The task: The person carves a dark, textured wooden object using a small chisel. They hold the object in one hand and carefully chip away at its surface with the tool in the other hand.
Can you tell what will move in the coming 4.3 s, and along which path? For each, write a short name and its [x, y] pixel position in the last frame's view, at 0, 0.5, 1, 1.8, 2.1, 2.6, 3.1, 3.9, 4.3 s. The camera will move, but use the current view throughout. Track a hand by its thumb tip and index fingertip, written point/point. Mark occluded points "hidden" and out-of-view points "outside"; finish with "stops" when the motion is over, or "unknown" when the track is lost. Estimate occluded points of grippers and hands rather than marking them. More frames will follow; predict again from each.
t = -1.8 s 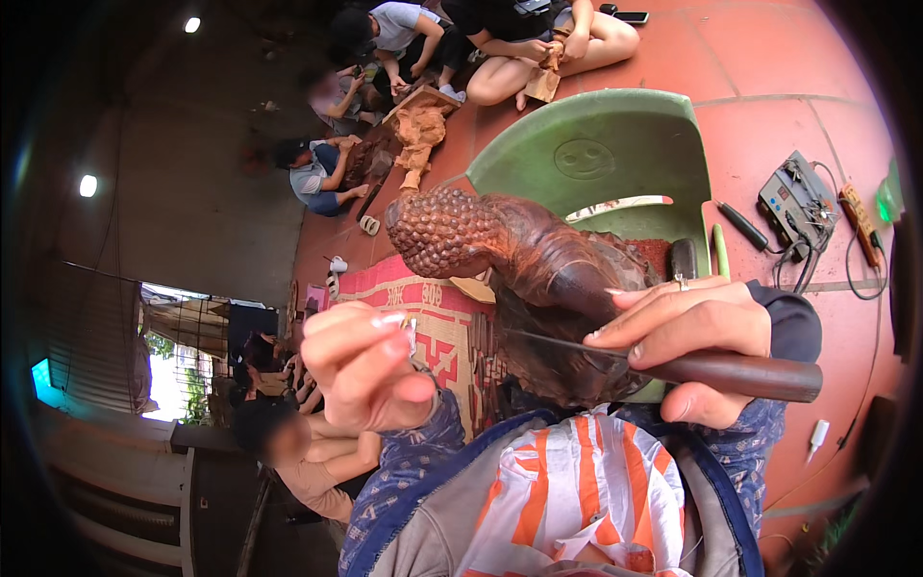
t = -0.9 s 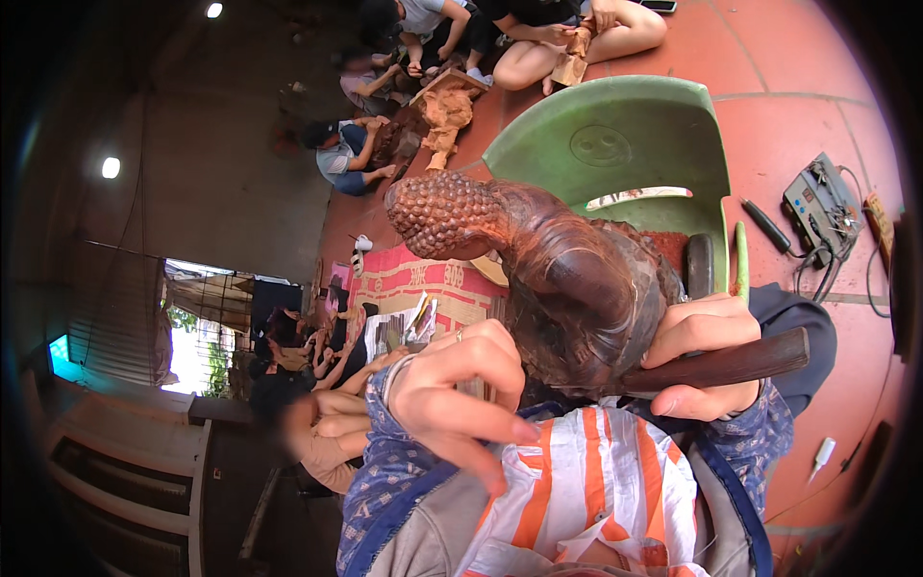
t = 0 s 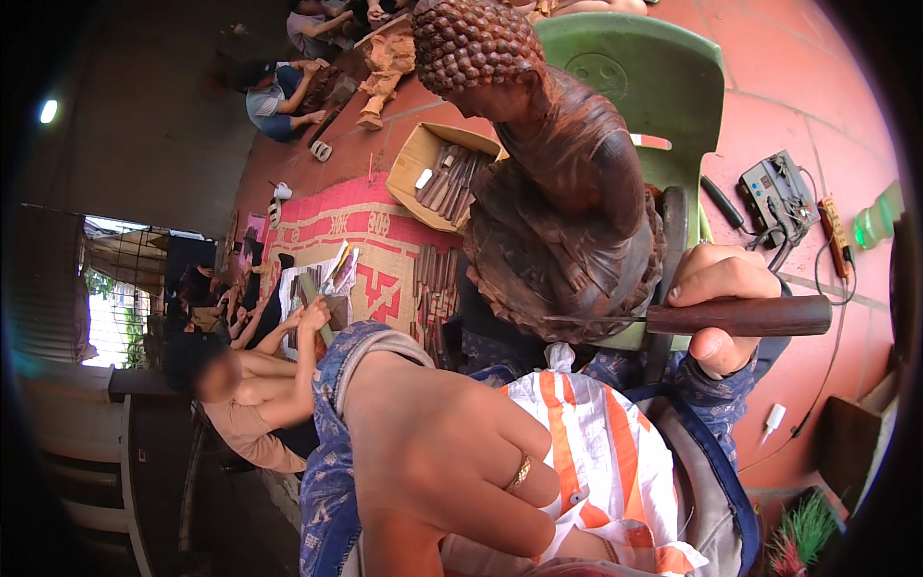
wooden-handled chisel: [689, 319] [687, 320] [638, 321] [672, 286] [698, 175] [712, 139] [726, 125] [842, 115] [728, 145]
dark wooden Buddha statue: [555, 180] [555, 180] [555, 180] [555, 180] [557, 199] [568, 201] [571, 200] [569, 200] [576, 203]
left hand: outside [385, 531]/[443, 504] [529, 331]/[538, 319] [444, 243]/[428, 129] [570, 179]/outside [566, 92]/[523, 12] [560, 91]/[513, 16] [534, 122]/[523, 12] [549, 110]/[527, 15]
right hand: [689, 372]/[680, 294] [696, 362]/[682, 295] [607, 354]/[618, 305] [733, 420]/[635, 276] [713, 251]/[655, 192] [738, 158]/[683, 167] [688, 113]/[684, 155] unknown

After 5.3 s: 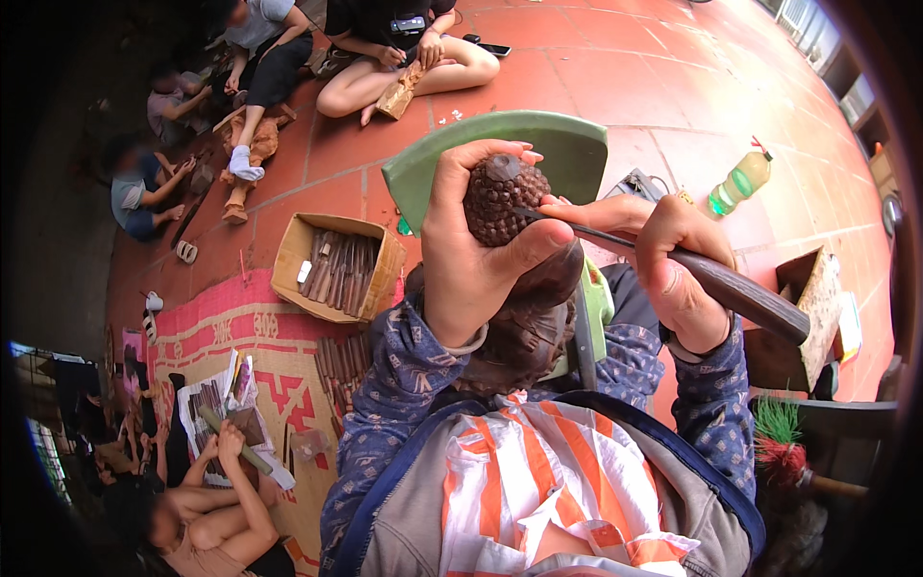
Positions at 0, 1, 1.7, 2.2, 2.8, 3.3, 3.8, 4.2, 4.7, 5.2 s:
wooden-handled chisel: [684, 261] [750, 276] [635, 333] [644, 335] [663, 338] [633, 415] [541, 382] [531, 388] [527, 387] [523, 398]
dark wooden Buddha statue: [528, 286] [527, 288] [518, 288] [519, 290] [523, 292] [520, 298] [505, 302] stops
left hand: [582, 238]/[517, 148] [586, 261]/[517, 148] [574, 264]/[517, 148] [568, 266]/[508, 141] [578, 259]/[522, 144] [563, 284]/[523, 143] [546, 293]/[521, 131] [538, 296]/[527, 136] [541, 290]/[524, 132] [531, 286]/[528, 139]
right hand: [656, 275]/[642, 272] [759, 334]/[711, 280] [603, 348]/[598, 327] [612, 347]/[610, 328] [618, 329]/[623, 323] [577, 443]/[601, 378] [477, 366]/[524, 341] [470, 358]/[522, 343] [464, 350]/[511, 341] [463, 345]/[512, 346]

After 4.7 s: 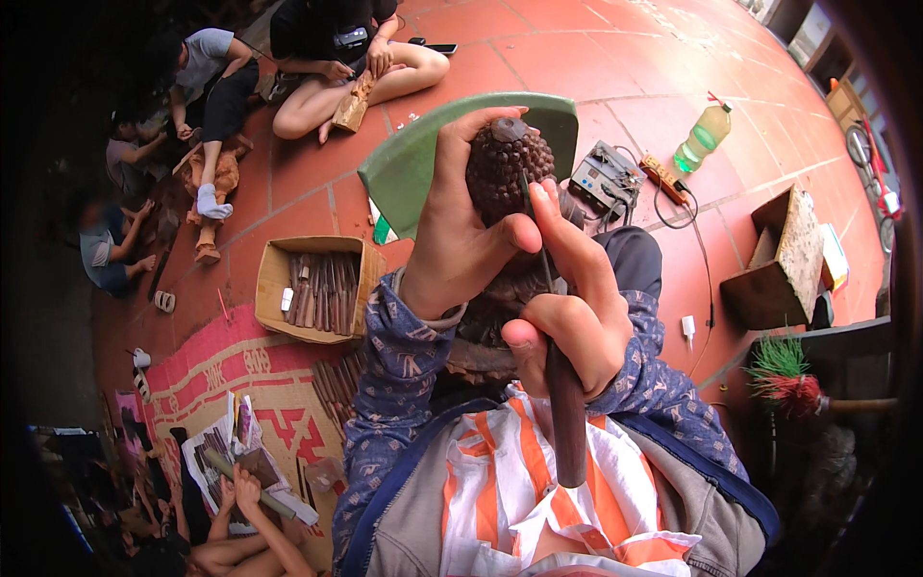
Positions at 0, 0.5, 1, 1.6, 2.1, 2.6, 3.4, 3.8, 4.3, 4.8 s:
wooden-handled chisel: [558, 353] [558, 365] [593, 352] [652, 303] [631, 297] [634, 295] [585, 312] [608, 308] [592, 315] [614, 317]
dark wooden Buddha statue: [511, 274] [512, 276] [517, 283] [536, 237] [539, 240] [535, 248] stops
left hand: [560, 245]/[506, 103] [551, 242]/[511, 110] [560, 291]/[504, 106] [572, 267]/[485, 115] [563, 252]/[474, 114] [556, 239]/[471, 116] [549, 244]/[471, 115] [551, 248]/[473, 116] [550, 242]/[474, 115] [550, 241]/[474, 113]
right hand: [487, 328]/[530, 311] [485, 322]/[534, 315] [550, 374]/[558, 323] [654, 373]/[613, 302] [645, 361]/[585, 292] [611, 304]/[591, 288] [556, 303]/[553, 296] [578, 307]/[571, 300] [556, 306]/[554, 298] [581, 308]/[569, 301]

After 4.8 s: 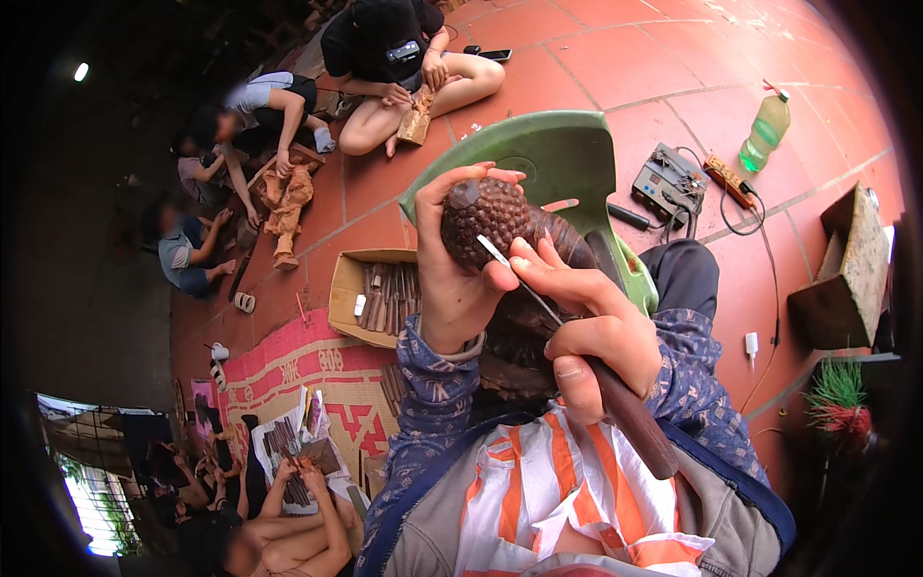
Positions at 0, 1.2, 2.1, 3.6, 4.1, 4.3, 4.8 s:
wooden-handled chisel: [594, 364] [623, 292] [679, 307] [379, 316] [387, 323] [401, 325] [444, 335]
dark wooden Buddha statue: [528, 296] [535, 284] [555, 263] [544, 268] stops
left hand: [518, 294]/[469, 160] [540, 257]/[466, 164] [556, 347]/[531, 304] [455, 228]/[395, 244] [441, 231]/[397, 238] [447, 233]/[407, 237] [471, 233]/[427, 237]
right hand: [559, 353]/[549, 345] [608, 314]/[586, 305] [700, 327]/[641, 309] [513, 282]/[518, 199] [511, 280]/[516, 200] [512, 286]/[513, 204] [516, 286]/[513, 208]

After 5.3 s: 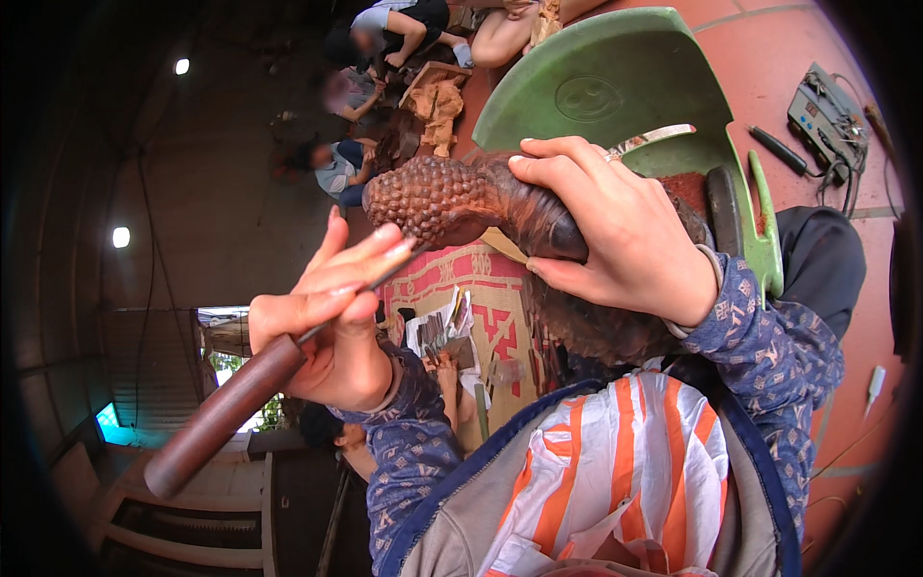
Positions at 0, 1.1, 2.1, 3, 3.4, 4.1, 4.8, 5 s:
wooden-handled chisel: [281, 356] [304, 336] [271, 306] [315, 329] [287, 294] [301, 312] [277, 267] [282, 277]
left hand: [369, 290]/[328, 292] [366, 251]/[335, 263] [342, 234]/[321, 242] [375, 248]/[339, 257] [359, 224]/[335, 235] [366, 256]/[327, 254] [356, 243]/[323, 220] [361, 244]/[328, 225]

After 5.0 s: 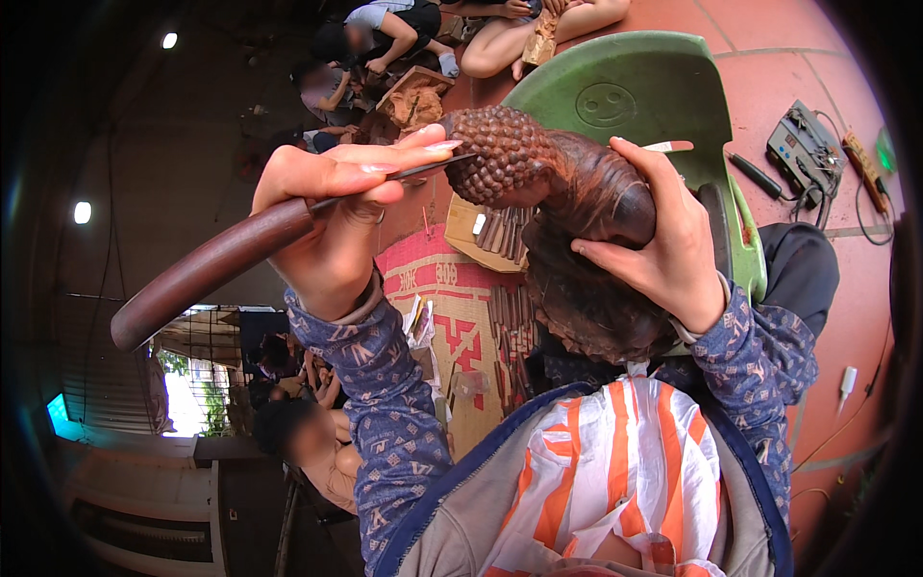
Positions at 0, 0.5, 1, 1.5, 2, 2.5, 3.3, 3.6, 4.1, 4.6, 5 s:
wooden-handled chisel: [288, 221] [301, 251] [308, 258] [363, 315] [331, 258] [285, 264] [295, 202] [294, 135] [268, 279] [318, 261] [319, 264]
left hand: [400, 191]/[360, 164] [405, 203]/[361, 185] [415, 205]/[365, 186] [449, 213]/[399, 209] [456, 183]/[406, 186] [401, 201]/[352, 199] [425, 171]/[394, 160] [446, 146]/[414, 132] [396, 329]/[378, 288] [414, 188]/[372, 186] [420, 198]/[377, 190]

